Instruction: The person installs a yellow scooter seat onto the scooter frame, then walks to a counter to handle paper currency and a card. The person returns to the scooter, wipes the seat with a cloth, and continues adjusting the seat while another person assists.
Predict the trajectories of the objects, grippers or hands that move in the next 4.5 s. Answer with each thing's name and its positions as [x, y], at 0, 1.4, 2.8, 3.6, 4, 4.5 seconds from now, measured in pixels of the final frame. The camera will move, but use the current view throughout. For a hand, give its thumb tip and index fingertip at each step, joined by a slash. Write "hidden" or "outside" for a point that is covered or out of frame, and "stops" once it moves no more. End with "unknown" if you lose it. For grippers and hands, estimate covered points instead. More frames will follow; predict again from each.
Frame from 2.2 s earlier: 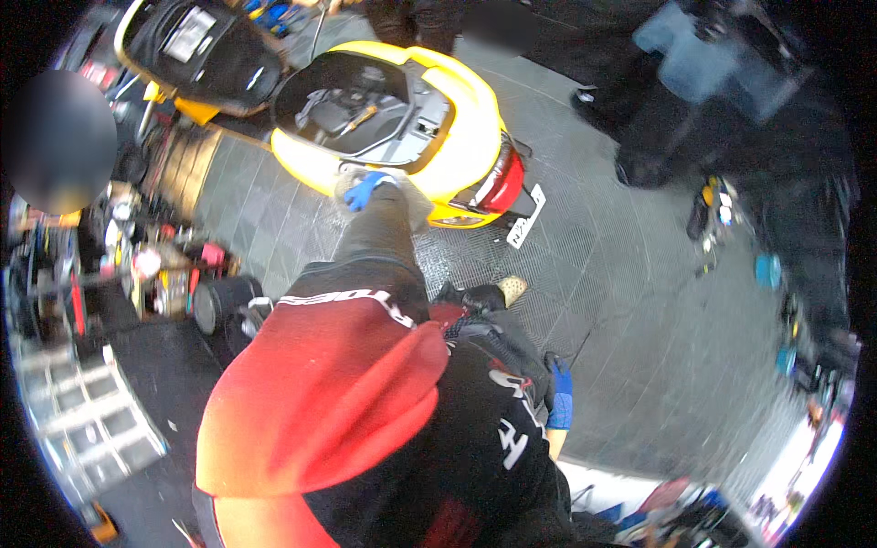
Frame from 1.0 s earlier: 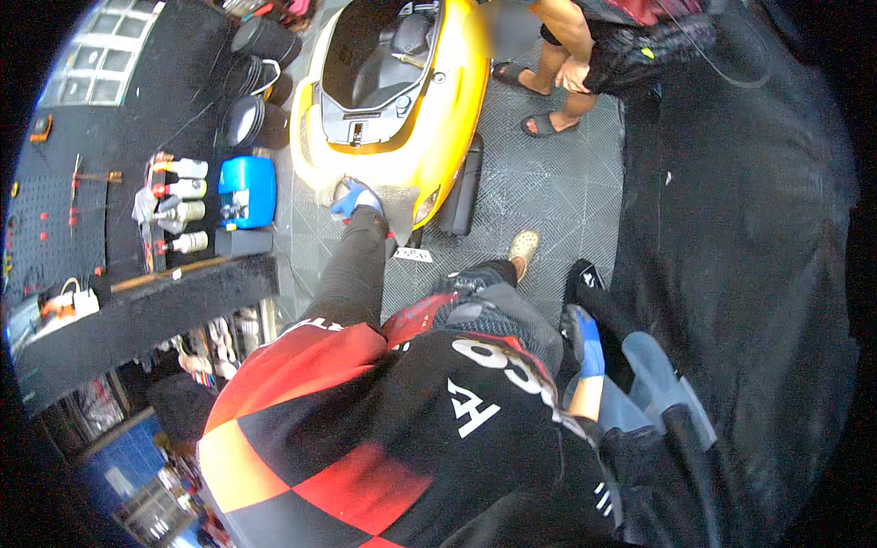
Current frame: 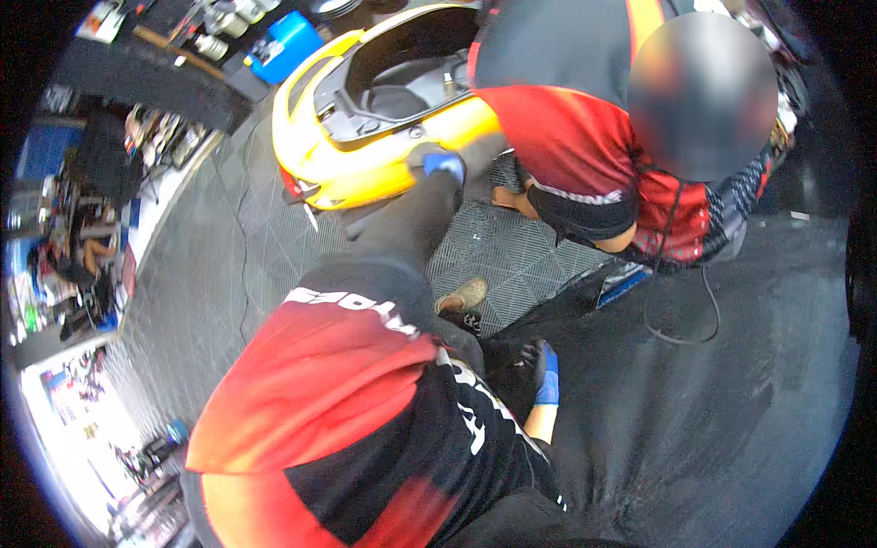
dark grey wiping cloth: [449, 155] [473, 169] [265, 148] [407, 25] outside hidden
left hand: [480, 227]/[472, 218] [175, 190]/[185, 193] outside/[313, 5] outside outside unknown
right hand: [539, 339]/[530, 340] [466, 190]/[482, 209] [279, 147]/[293, 168] [393, 26]/[395, 31] outside unknown

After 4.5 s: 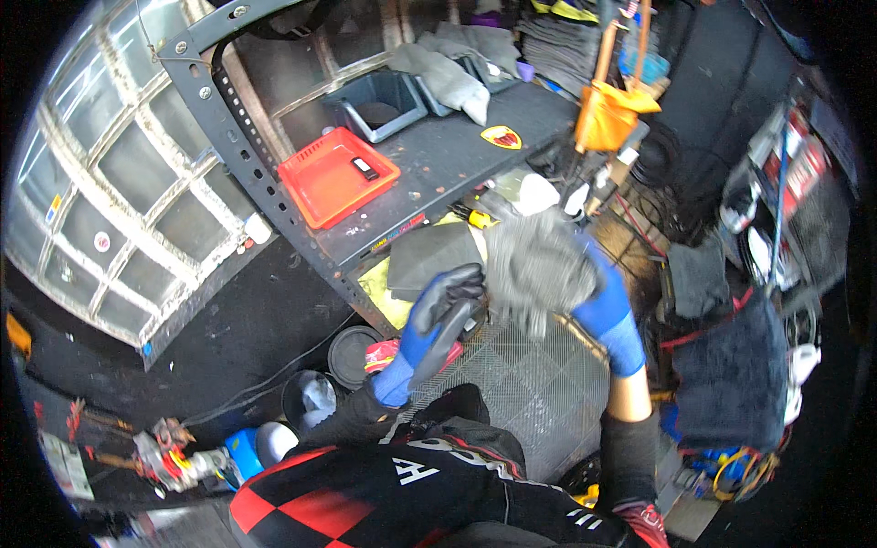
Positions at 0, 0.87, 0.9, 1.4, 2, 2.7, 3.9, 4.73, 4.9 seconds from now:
dark grey wiping cloth: [537, 267] [358, 93] [369, 92] stops
small bottle with teal label: hidden [496, 62] [496, 62] [483, 58] [519, 48] hidden [521, 89] [539, 75] [541, 85]
small white bottle cap: hidden [474, 96] [474, 96] [474, 96] [474, 96] [474, 96] [474, 96] [492, 79] [491, 92]
left hand: [461, 304]/[473, 280] [495, 229]/[495, 214] [497, 223]/[496, 209] [502, 80]/[499, 68] [469, 85]/[476, 50] [469, 56]/[462, 44] [466, 61]/[455, 45] [542, 63]/[534, 50] [531, 77]/[523, 58]
right hand: [548, 293]/[570, 232] [415, 105]/[405, 86] [432, 97]/[421, 82] [479, 72]/[479, 71] [515, 30]/[522, 28] [478, 73]/[477, 68] [534, 106]/[540, 98] [535, 87]/[540, 66] [537, 97]/[542, 77]

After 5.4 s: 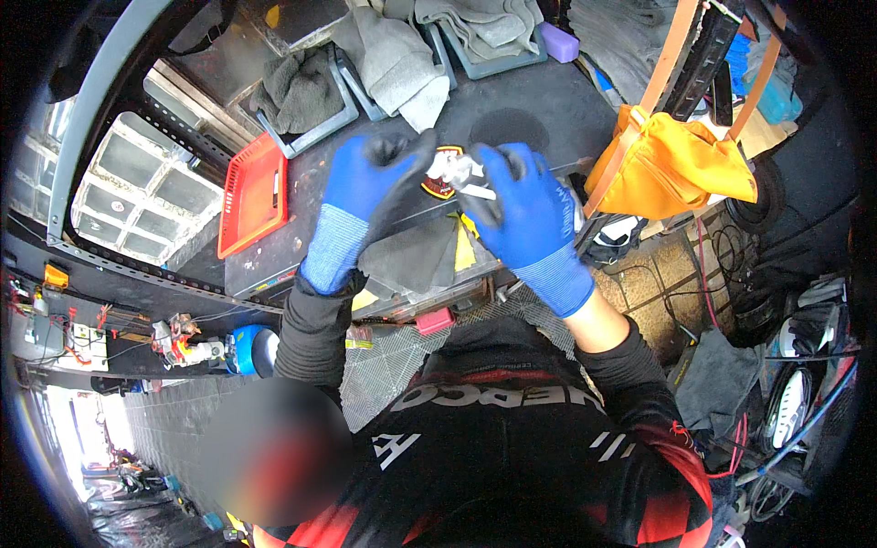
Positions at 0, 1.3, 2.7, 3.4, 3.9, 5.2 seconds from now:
small bottle with teal label: [466, 174] [638, 205] [552, 175] [534, 165] [583, 192] [506, 223]
small white bottle cap: [437, 164] [346, 174] [346, 174] [346, 174] [346, 174] [465, 205]
round black applicator pad: [510, 134] [514, 135] [483, 170] [506, 179] [496, 150] [487, 150]
left hand: [433, 137]/[415, 161] [526, 168]/[475, 102] [510, 227]/[467, 121] [532, 234]/[495, 128] [511, 182]/[458, 111] [439, 227]/[476, 186]
right hand: [473, 199]/[481, 154] [651, 224]/[648, 181] [547, 200]/[540, 134] [536, 195]/[537, 135] [581, 215]/[595, 183] [505, 254]/[517, 195]

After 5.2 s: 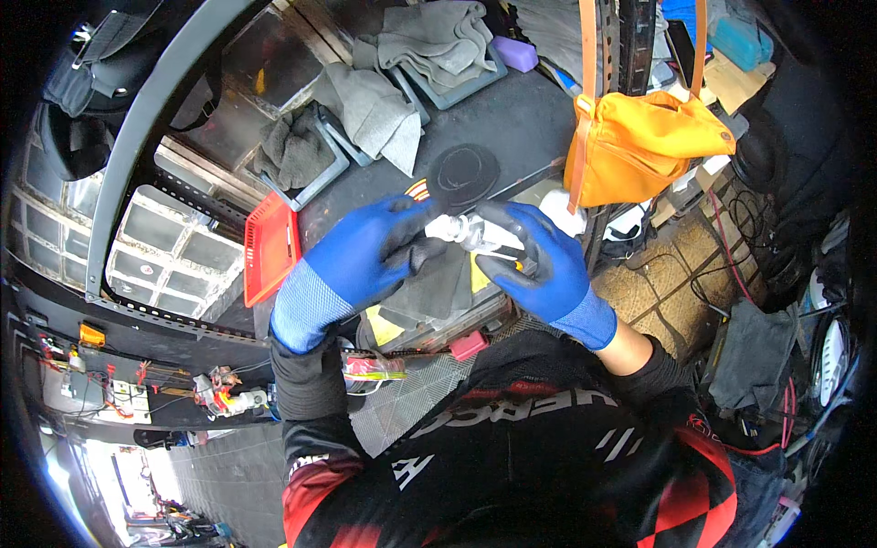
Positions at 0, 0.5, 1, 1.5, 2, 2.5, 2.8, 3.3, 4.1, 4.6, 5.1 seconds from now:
small bottle with teal label: [488, 237] [483, 241] [469, 257] [450, 222] [442, 59] hidden hidden hidden hidden hidden hidden
small white bottle cap: [440, 227] [440, 224] [426, 242] [419, 190] [425, 44] hidden hidden hidden hidden hidden hidden
round black applicator pad: [463, 175] [463, 175] [463, 175] [463, 175] [463, 175] [461, 172] [357, 322] [271, 456] [244, 495] [275, 522] outside
left hand: [423, 251]/[448, 209] [434, 238]/[447, 192] [415, 263]/[414, 216] [307, 271]/[304, 217] [308, 310]/[310, 281] [330, 357]/[332, 338] [347, 380]/[354, 355] [268, 471]/[281, 467] [252, 506]/[258, 501] [314, 522]/[320, 515] [336, 512]/[341, 504]
right hand: [489, 265]/[488, 208] [488, 270]/[492, 210] [471, 286]/[473, 224] [467, 242]/[439, 173] [479, 71]/[475, 56] [479, 202]/[489, 117] [418, 341]/[354, 249] [242, 368]/[269, 385] [226, 481]/[242, 502] [271, 531]/[275, 529] [298, 546]/outside

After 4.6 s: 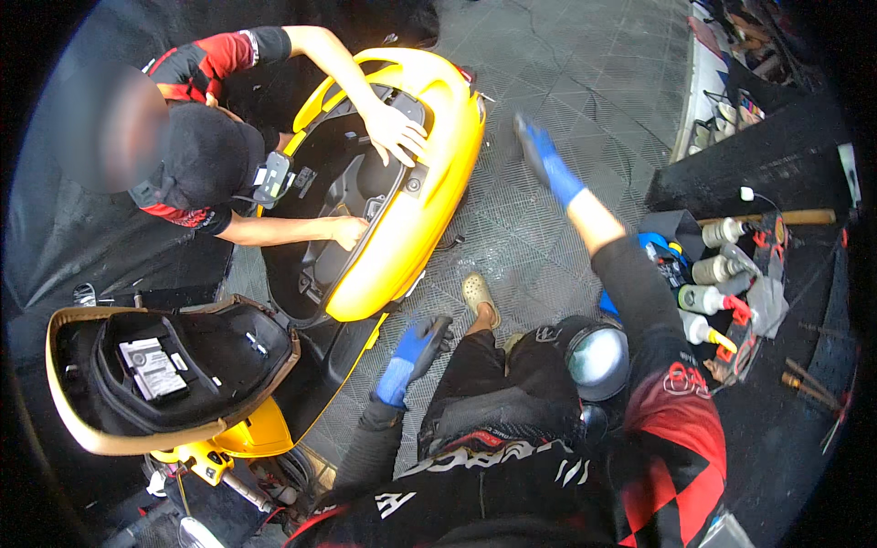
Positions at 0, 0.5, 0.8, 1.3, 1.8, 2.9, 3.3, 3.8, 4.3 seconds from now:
round black applicator pad: [526, 144] [445, 120] [422, 196] [435, 166] [429, 82] [438, 82] [377, 68] [361, 70] [300, 135]
left hand: [443, 322]/[451, 327] [438, 345]/[446, 350] [463, 349]/[471, 353] [493, 325]/[494, 327] [514, 253]/[512, 247] [577, 137]/[569, 140] [560, 112]/[554, 119] [515, 85]/[509, 95] [520, 72]/[520, 82]
right hand: [514, 120]/[515, 115] [445, 137]/[438, 118] [431, 217]/[411, 208] [432, 196]/[421, 164] [423, 82]/[418, 66] [457, 95]/[430, 85] [376, 77]/[355, 64] [375, 81]/[347, 79] [310, 142]/[291, 157]

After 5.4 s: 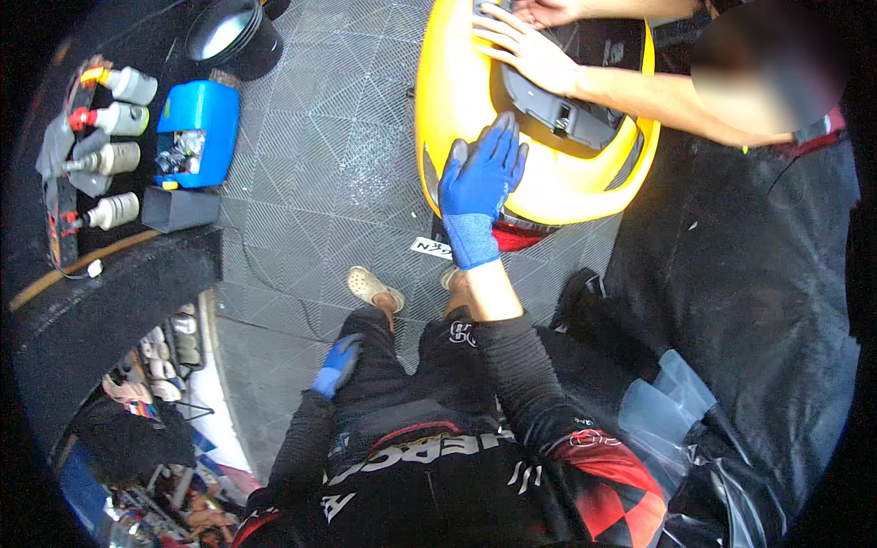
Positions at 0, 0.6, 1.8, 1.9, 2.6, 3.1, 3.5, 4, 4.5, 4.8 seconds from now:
left hand: [356, 344]/[363, 337] [332, 352]/[333, 344] outside unknown
right hand: [455, 152]/[502, 123] [465, 107]/[457, 86] unknown

